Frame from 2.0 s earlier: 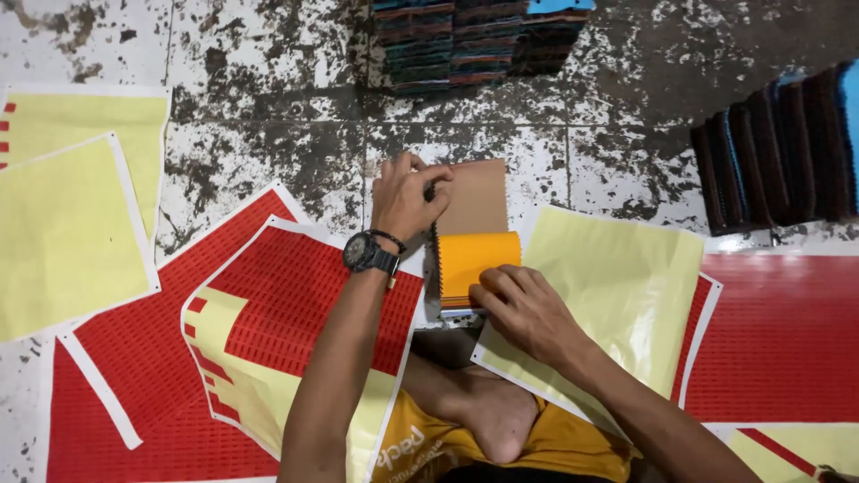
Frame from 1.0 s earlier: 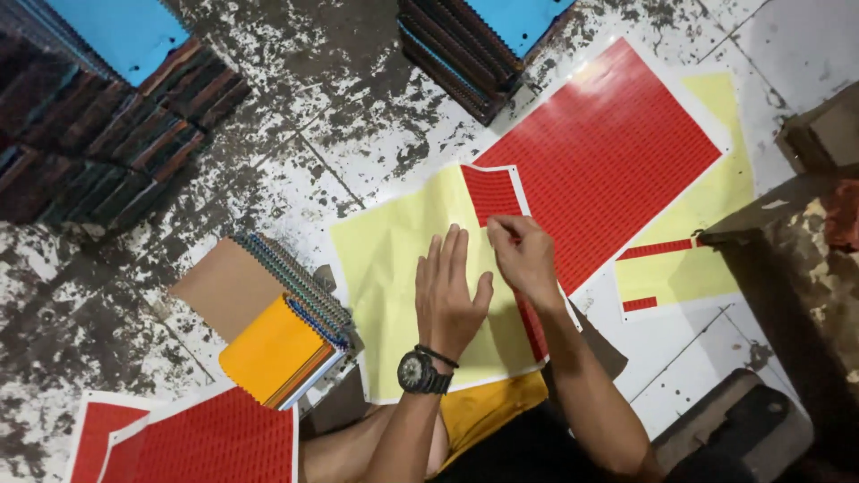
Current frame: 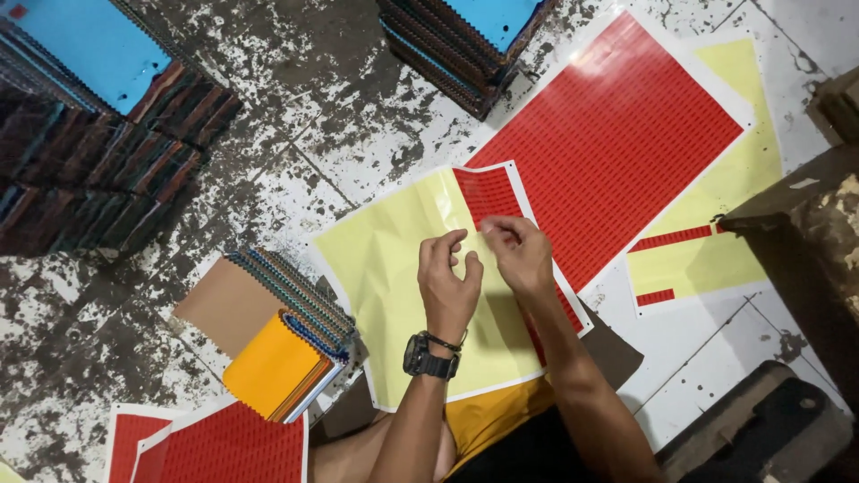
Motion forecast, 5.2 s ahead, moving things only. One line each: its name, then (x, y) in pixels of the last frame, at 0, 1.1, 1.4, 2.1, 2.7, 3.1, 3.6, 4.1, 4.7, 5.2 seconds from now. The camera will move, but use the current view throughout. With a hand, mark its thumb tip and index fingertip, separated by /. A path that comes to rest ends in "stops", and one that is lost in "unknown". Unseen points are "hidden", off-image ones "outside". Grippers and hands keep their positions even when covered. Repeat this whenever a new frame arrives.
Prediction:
small red sticker: hidden hidden (459, 241) (444, 228) (437, 220) (423, 225) (421, 235) (434, 230) (419, 231) (407, 231)
small red sticker: hidden hidden hidden hidden (466, 238) (450, 245) (435, 244) hidden hidden hidden
left hand: (471, 256)/(465, 233) (466, 267)/(458, 250) (462, 265)/(461, 239) (460, 264)/(444, 228) (465, 265)/(433, 218) (459, 256)/(421, 226) (453, 265)/(417, 227) (469, 263)/(429, 224) (480, 260)/(424, 223) (452, 267)/(406, 228)
right hand: (483, 235)/(489, 224) (486, 233)/(484, 236) (476, 244)/(473, 236) (475, 236)/(483, 229) (472, 242)/(471, 241) (473, 230)/(484, 222) (475, 236)/(482, 227) (487, 227)/(486, 230) (482, 230)/(486, 226) (464, 248)/(467, 249)

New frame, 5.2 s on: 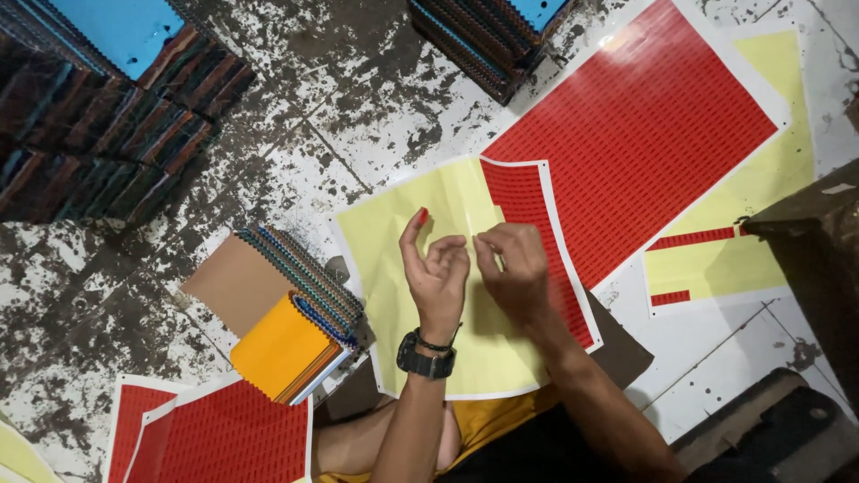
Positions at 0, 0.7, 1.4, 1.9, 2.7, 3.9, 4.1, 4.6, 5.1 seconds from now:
small red sticker: (421, 216) (403, 222) (387, 221) (386, 215) (403, 222) (382, 229) hidden hidden hidden
small red sticker: hidden hidden (411, 229) hidden hidden (413, 232) (413, 216) (319, 249) (141, 367)
small red sticker: hidden hidden hidden hidden hidden (430, 250) (409, 256) (342, 277) (198, 370)
small red sticker: hidden hidden hidden hidden hidden (422, 299) (403, 313) (340, 356) (216, 462)
left hand: (465, 254)/(421, 212) (488, 253)/(435, 215) (457, 252)/(413, 220) (457, 237)/(412, 212) (487, 252)/(449, 220) (390, 251)/(383, 224) (439, 248)/(423, 217) (305, 292)/(350, 266) (152, 413)/(199, 362)
right hand: (478, 236)/(481, 236) (485, 219)/(500, 206) (474, 231)/(479, 227) (489, 237)/(489, 224) (486, 216)/(494, 204) (490, 198)/(501, 187) (479, 206)/(487, 199) (382, 252)/(377, 249) (232, 356)/(227, 356)

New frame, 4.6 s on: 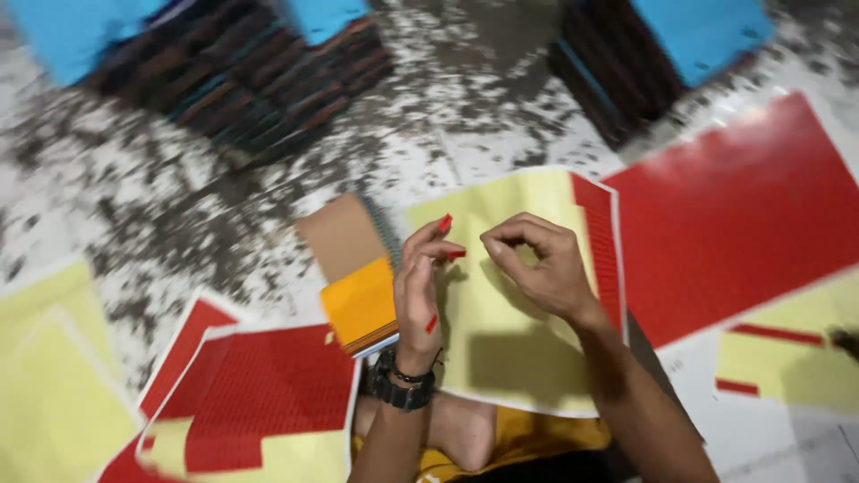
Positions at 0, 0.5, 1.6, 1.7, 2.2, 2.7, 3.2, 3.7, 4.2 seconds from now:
fabric swatch book: (354, 275) (354, 275) (351, 298) (352, 297) (345, 292) (341, 296) (342, 293) (356, 286) (344, 291)
small red sticker: (446, 223) (264, 269) hidden hidden (261, 258) (288, 253) (291, 245) hidden hidden
small red sticker: (456, 254) (303, 290) (302, 245) (302, 244) (294, 244) hidden hidden hidden hidden
small red sticker: (431, 323) (294, 376) hidden hidden hidden hidden hidden hidden hidden
left hand: (423, 255)/(464, 247) (263, 312)/(307, 284) (282, 273)/(292, 256) (282, 271)/(293, 255) (272, 283)/(254, 251) (289, 276)/(278, 241) (271, 275)/(277, 248) (283, 264)/(297, 249) (259, 280)/(247, 251)
right hand: (489, 246)/(486, 242) (332, 290)/(326, 288) (311, 249)/(315, 245) (312, 252)/(318, 244) (311, 233)/(313, 234) (298, 255)/(296, 252) (307, 244)/(308, 242) (325, 233)/(324, 223) (309, 238)/(318, 239)

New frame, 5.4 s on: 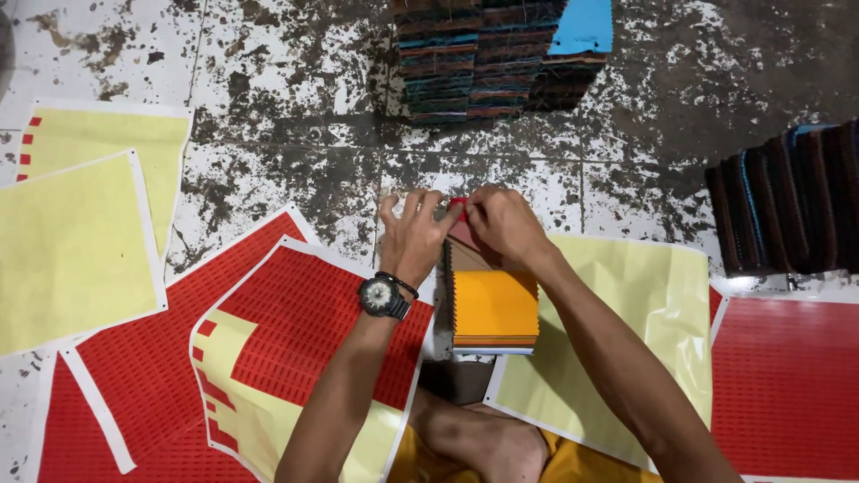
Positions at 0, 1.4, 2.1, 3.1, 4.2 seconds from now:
left hand: (436, 214)/(454, 210) (432, 212)/(448, 187) (441, 221)/(461, 213) (470, 191)/(470, 180) (439, 216)/(458, 201)
right hand: (473, 216)/(469, 212) (483, 218)/(479, 215) (489, 214)/(487, 193) (470, 242)/(464, 240) (495, 212)/(492, 202)

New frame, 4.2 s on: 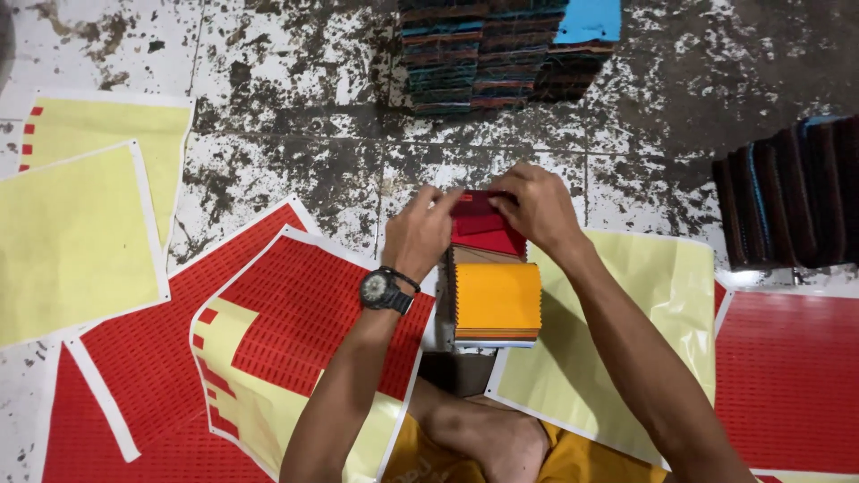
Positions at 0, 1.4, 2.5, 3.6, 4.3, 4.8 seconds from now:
fabric swatch book: (494, 267) (487, 270) (499, 268) (525, 264) stops
yellow backing sheet with a strip of red stickers: (615, 342) (615, 342) (615, 342) (599, 359) (613, 373) (608, 367)
left hand: (441, 206)/(460, 190) (446, 188)/(459, 195) (476, 214)/(487, 205) (664, 372)/(678, 332) (683, 338)/(689, 325) (686, 362)/(689, 316)
right hand: (498, 201)/(495, 191) (488, 231)/(483, 222) (516, 353)/(517, 317) (689, 328)/(692, 327) (696, 327)/(706, 332) (682, 324)/(698, 330)

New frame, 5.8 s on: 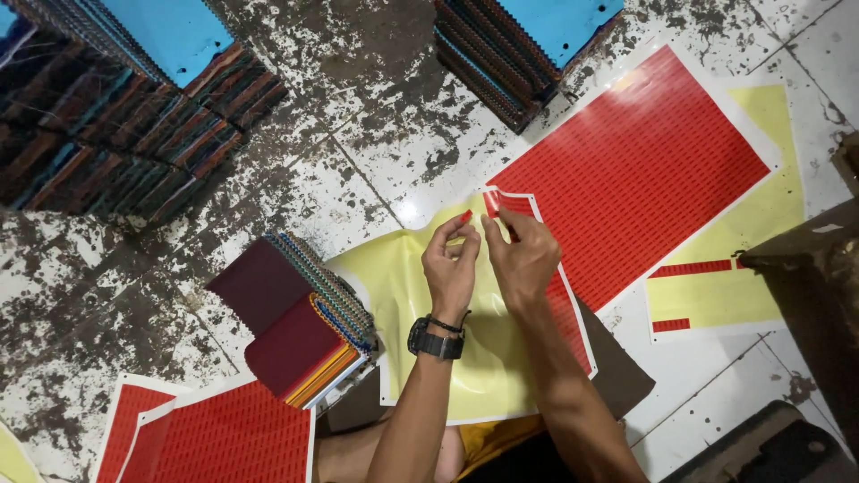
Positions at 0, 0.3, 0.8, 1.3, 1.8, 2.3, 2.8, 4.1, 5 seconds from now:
yellow backing sheet with a strip of red stickers: (464, 311) (463, 308) (468, 311) (467, 310) (468, 311) (472, 311) (464, 313) (490, 257) (490, 257)
small red sticker: (466, 216) (459, 194) (450, 205) (450, 188) (448, 184) (449, 196) (457, 174) hidden hidden
small red sticker: hidden (487, 221) (473, 222) (468, 197) (465, 192) (460, 202) (480, 197) hidden hidden
small red sticker: hidden hidden hidden (491, 212) (485, 221) (479, 226) (498, 216) hidden hidden
left hand: (476, 236)/(465, 216) (489, 230)/(458, 193) (482, 237)/(449, 206) (482, 225)/(449, 186) (482, 222)/(447, 183) (477, 230)/(447, 194) (495, 216)/(455, 175) (195, 317)/(218, 281) (123, 374)/(170, 339)
right hand: (489, 221)/(501, 213) (497, 243)/(493, 219) (494, 212)/(507, 210) (490, 221)/(498, 214) (499, 209)/(507, 207) (507, 206)/(511, 202) (510, 223)/(503, 201) (298, 305)/(299, 281) (195, 339)/(192, 334)

